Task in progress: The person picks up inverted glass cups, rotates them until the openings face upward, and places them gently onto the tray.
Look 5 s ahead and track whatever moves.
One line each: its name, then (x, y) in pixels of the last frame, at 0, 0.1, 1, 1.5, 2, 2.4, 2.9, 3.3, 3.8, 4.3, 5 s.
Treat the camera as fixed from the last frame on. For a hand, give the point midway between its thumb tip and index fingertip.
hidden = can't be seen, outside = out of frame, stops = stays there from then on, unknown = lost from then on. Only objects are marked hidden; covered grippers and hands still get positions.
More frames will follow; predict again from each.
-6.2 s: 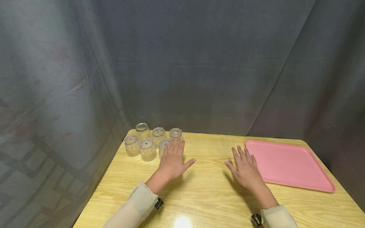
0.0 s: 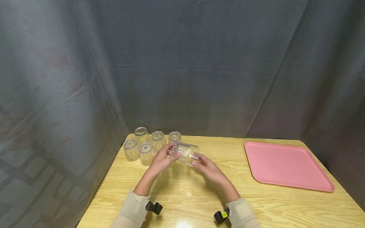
clear faceted glass cup: (186, 155) (187, 154) (196, 155) (199, 155) (203, 155) (207, 155) (211, 154) (214, 153) (218, 153) (221, 153) (228, 154)
left hand: (179, 150) (180, 150) (189, 154) (194, 158) (197, 160) (201, 159) (206, 158) (209, 157) (213, 158) (217, 158) (223, 159)
right hand: (195, 159) (196, 158) (203, 156) (208, 155) (212, 154) (217, 154) (221, 153) (225, 152) (228, 152) (232, 152) (238, 153)

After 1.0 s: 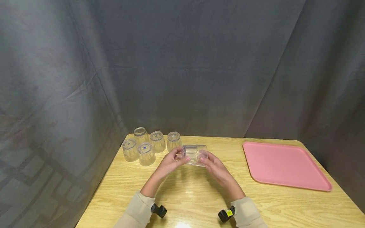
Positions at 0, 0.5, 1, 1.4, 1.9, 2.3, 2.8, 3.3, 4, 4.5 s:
clear faceted glass cup: (194, 155) (198, 155) (202, 155) (206, 155) (210, 154) (213, 153) (216, 153) (220, 153) (227, 154) (231, 153)
left hand: (188, 154) (193, 158) (196, 160) (200, 159) (204, 158) (208, 157) (212, 158) (215, 158) (221, 159) (226, 158)
right hand: (202, 156) (207, 155) (211, 154) (215, 154) (220, 153) (223, 152) (227, 152) (230, 152) (237, 153) (240, 153)

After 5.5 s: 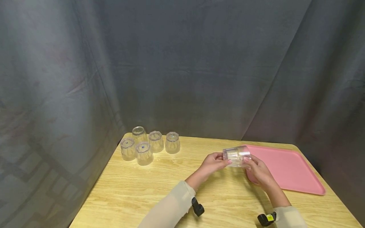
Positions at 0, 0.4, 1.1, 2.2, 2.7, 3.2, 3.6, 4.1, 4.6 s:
clear faceted glass cup: (237, 156) (240, 157) (246, 157) (253, 157) (257, 158) (263, 156) (268, 155) (273, 154) (278, 153)
left hand: (232, 160) (235, 159) (241, 161) (247, 161) (247, 163) (249, 168) (253, 175) stops
right hand: (248, 157) (251, 157) (257, 158) (265, 158) (271, 158) unknown

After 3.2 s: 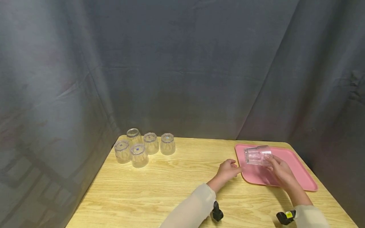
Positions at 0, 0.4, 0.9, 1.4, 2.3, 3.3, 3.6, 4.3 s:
clear faceted glass cup: (257, 155) (262, 154) (267, 153) (271, 152) (277, 149) (282, 150) stops
left hand: (244, 167) (247, 174) stops

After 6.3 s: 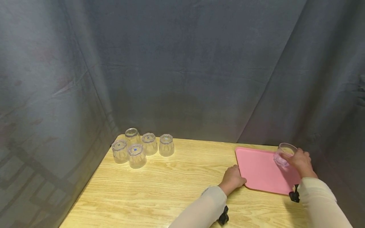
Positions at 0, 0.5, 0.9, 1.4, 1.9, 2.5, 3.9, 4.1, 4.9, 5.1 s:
left hand: (245, 179) (246, 180) (246, 179) (246, 176) (243, 173) (230, 164) (201, 144) (197, 143) (183, 138) (181, 138)
right hand: (296, 154) (297, 154) (296, 154) (292, 153) (285, 155) (273, 157) (250, 160) (248, 160) (245, 160) (244, 160)

